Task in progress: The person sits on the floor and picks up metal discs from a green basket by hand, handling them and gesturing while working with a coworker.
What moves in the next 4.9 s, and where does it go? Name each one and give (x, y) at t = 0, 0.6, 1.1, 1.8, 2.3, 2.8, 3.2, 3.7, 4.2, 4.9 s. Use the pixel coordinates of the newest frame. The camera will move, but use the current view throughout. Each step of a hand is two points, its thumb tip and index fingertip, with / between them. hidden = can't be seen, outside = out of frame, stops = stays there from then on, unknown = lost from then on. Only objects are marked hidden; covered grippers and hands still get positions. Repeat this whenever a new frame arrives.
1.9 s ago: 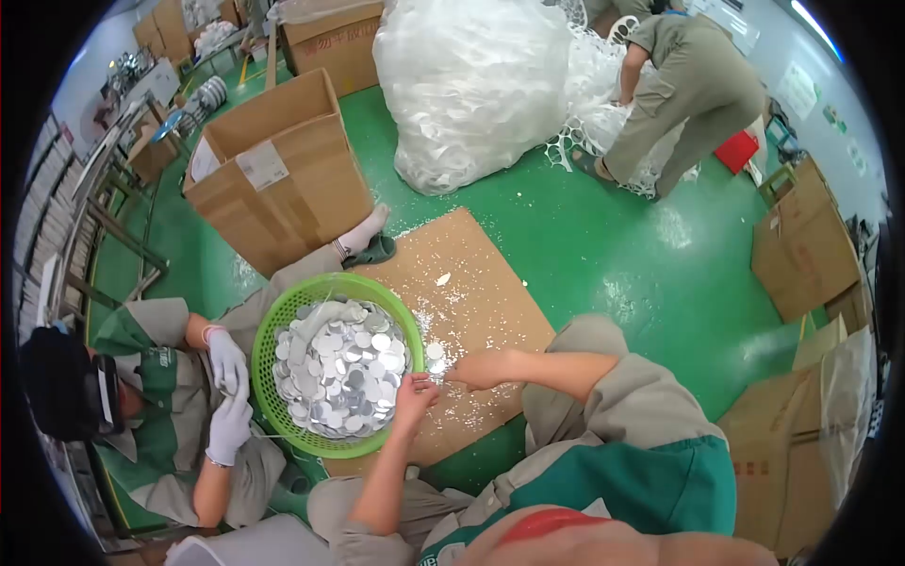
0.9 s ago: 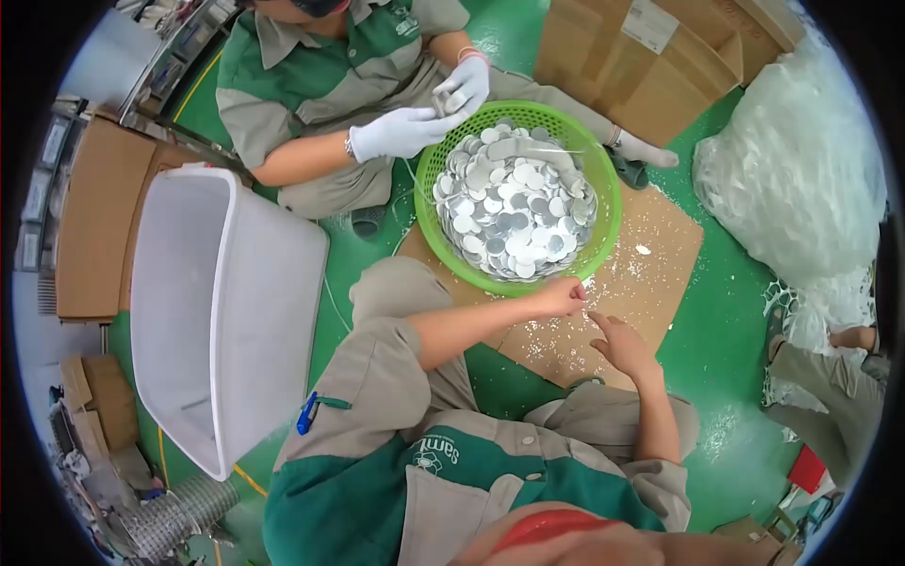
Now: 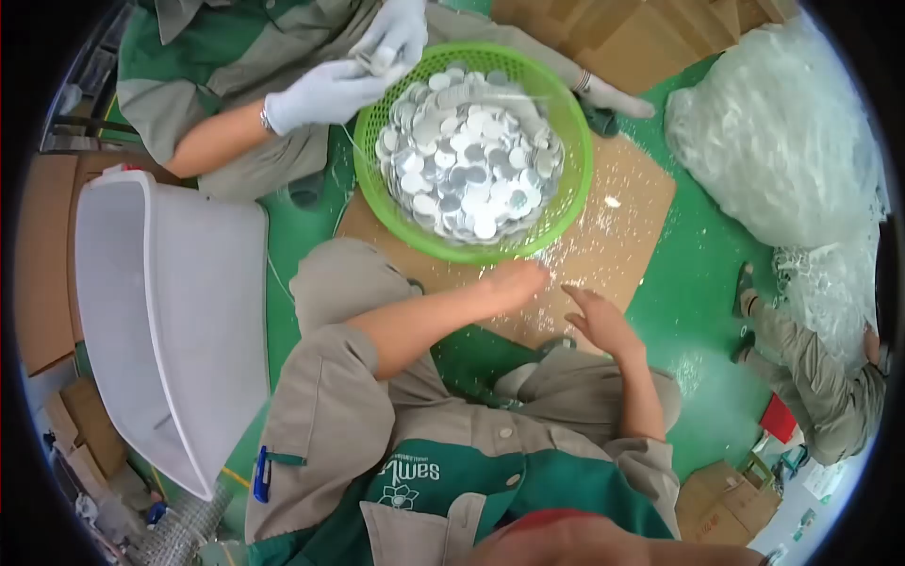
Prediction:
left hand: (530, 283)/(539, 274) (523, 291)/(526, 285) (516, 293)/(523, 287) (527, 295)/(523, 291) (518, 296)/(520, 293) (520, 295)/(519, 293) (524, 296)/(521, 294) (521, 298)/(519, 296) (519, 306)/(520, 300) (551, 185)/(563, 202)
right hand: (573, 314)/(570, 283) (575, 313)/(573, 282) (575, 315)/(574, 285) (574, 316)/(572, 284) (574, 318)/(573, 286) (574, 317)/(572, 286) (577, 315)/(575, 287) (574, 317)/(571, 285) (572, 320)/(572, 288) (766, 333)/(762, 307)

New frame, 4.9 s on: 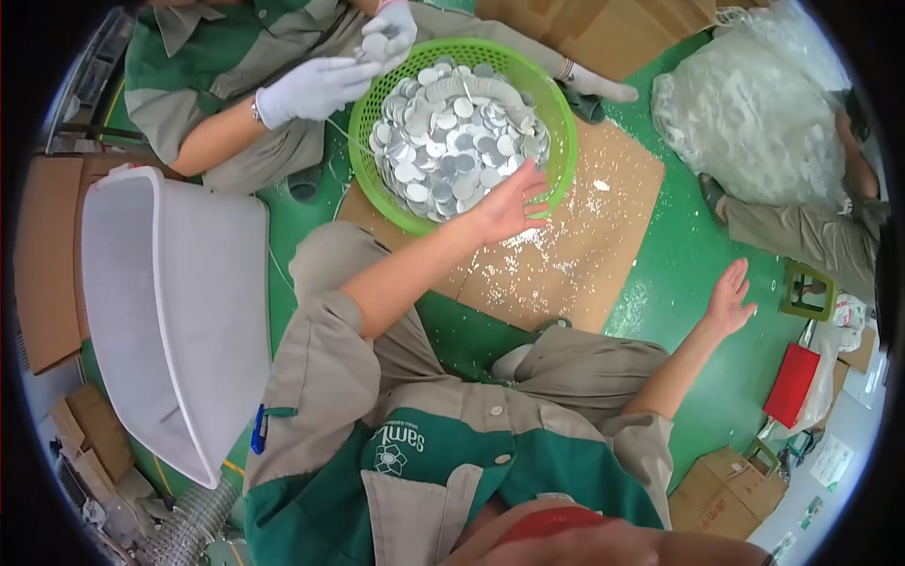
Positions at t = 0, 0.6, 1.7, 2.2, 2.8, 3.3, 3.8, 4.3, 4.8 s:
left hand: (531, 161)/(546, 179) (526, 161)/(539, 180) (518, 164)/(520, 166) (547, 245)/(544, 247) (533, 237)/(533, 238) (503, 172)/(514, 192) (495, 153)/(510, 172) (519, 193)/(507, 189) (529, 204)/(527, 201)
right hand: (758, 302)/(752, 276) (756, 302)/(748, 281) (678, 223)/(655, 207) (564, 278)/(563, 249) (568, 279)/(569, 249) (650, 221)/(651, 201) (702, 251)/(677, 244) (683, 233)/(665, 230) (640, 221)/(636, 208)

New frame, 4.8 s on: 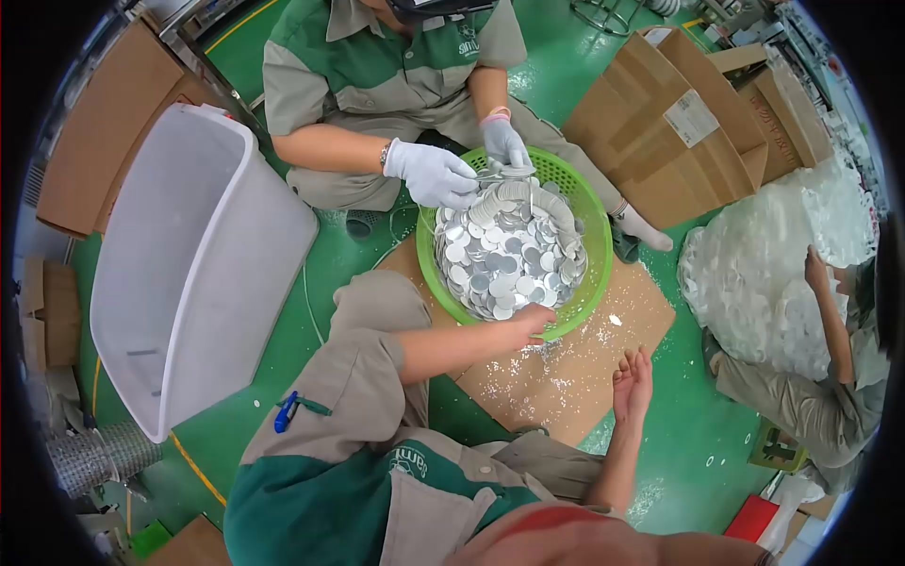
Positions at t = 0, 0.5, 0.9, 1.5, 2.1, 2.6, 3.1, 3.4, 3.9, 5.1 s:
left hand: (556, 320)/(554, 316) (559, 327)/(558, 323) (561, 331)/(558, 329) (549, 338)/(550, 335) (557, 337)/(555, 336) (557, 342)/(556, 342) (556, 363)/(551, 366) (558, 349)/(553, 352) (504, 306)/(513, 277) (531, 396)/(537, 392)
right hand: (643, 358)/(643, 346) (576, 392)/(582, 369) (577, 391)/(585, 370) (663, 544)/(657, 538) (583, 557)/(604, 565) (569, 400)/(575, 379) (547, 403)/(553, 381) stops

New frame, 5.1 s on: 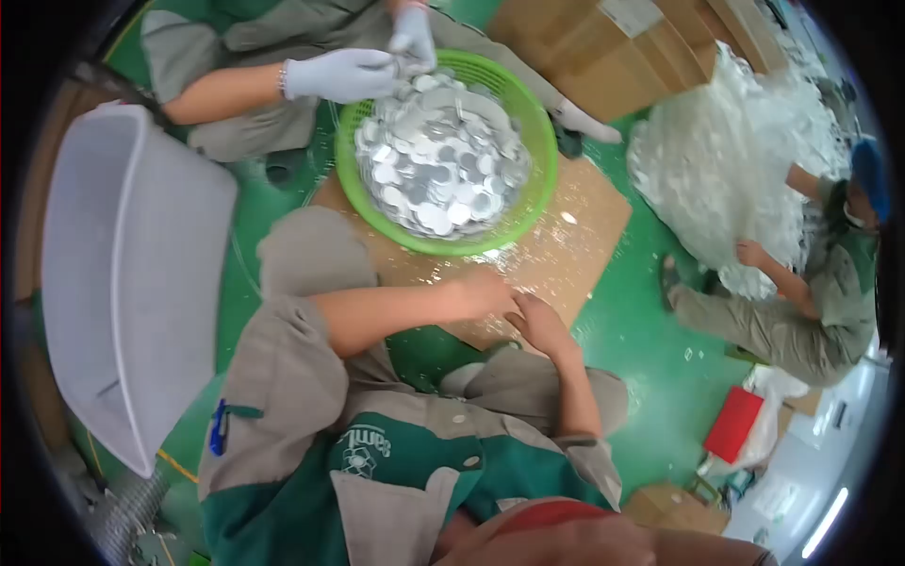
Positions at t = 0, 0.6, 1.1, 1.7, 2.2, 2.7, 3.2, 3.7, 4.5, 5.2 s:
left hand: (495, 310)/(502, 304) (460, 322)/(463, 316) (459, 320)/(466, 314) (456, 322)/(458, 315) (463, 322)/(464, 317) (458, 318)/(460, 315) (476, 319)/(475, 313) (470, 316)/(478, 307) (483, 329)/(493, 325) (337, 364)/(351, 339)
right hand: (513, 316)/(514, 293) (499, 328)/(496, 305) (503, 326)/(501, 306) (498, 329)/(494, 306) (488, 329)/(489, 308) (491, 330)/(489, 306) (754, 472)/(774, 443) outside (466, 445)/(459, 431) (503, 478)/(495, 471)

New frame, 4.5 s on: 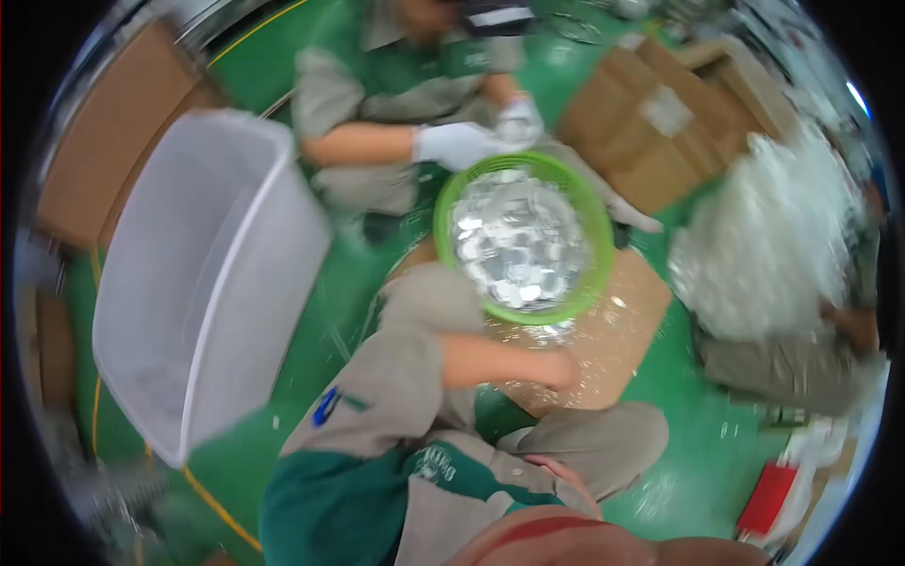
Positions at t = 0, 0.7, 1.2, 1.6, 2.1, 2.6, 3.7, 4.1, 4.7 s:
left hand: (551, 382)/(559, 380) (470, 363)/(482, 346) (336, 443)/(335, 447) (341, 417)/(339, 421) (352, 425)/(350, 428) (378, 443)/(380, 446) (435, 360)/(434, 367) (631, 332)/(629, 327) (390, 288)/(383, 284)
right hand: (538, 470)/(531, 460) (557, 520)/(549, 515) outside/(519, 560) outside/(499, 559) (535, 526)/(532, 512) (546, 495)/(545, 487) (565, 401)/(565, 384) (586, 356)/(587, 339) (578, 365)/(577, 345)

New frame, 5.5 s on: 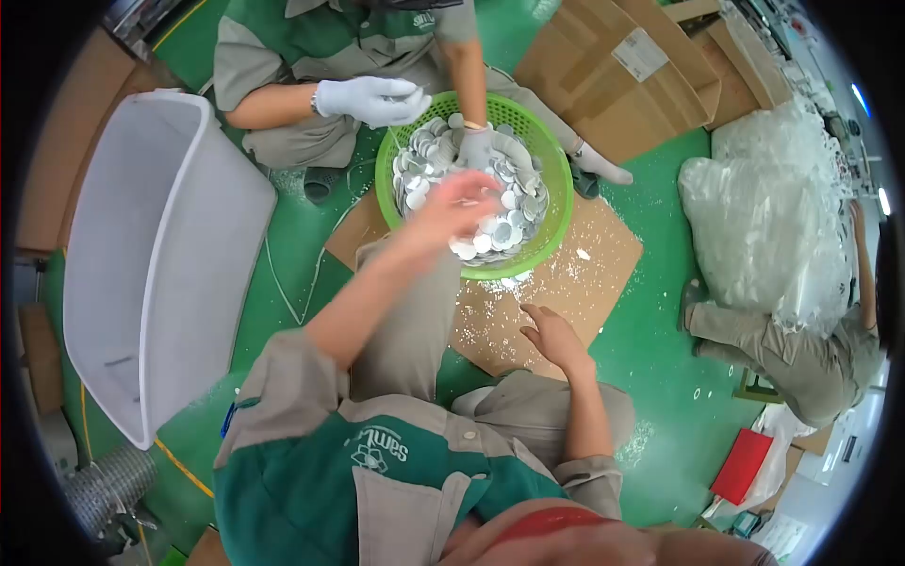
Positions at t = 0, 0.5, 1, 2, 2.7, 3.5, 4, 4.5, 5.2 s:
small thin white strip: (450, 251) (572, 262) (585, 268) (589, 265) (585, 269) (536, 289) (538, 295) hidden hidden
left hand: (496, 206)/(498, 189) (582, 247)/(578, 250) (597, 247)/(601, 254) (598, 248)/(599, 253) (598, 253)/(593, 258) (547, 275)/(542, 280) (549, 285)/(544, 290) (552, 294)/(548, 299) (555, 298)/(547, 302)

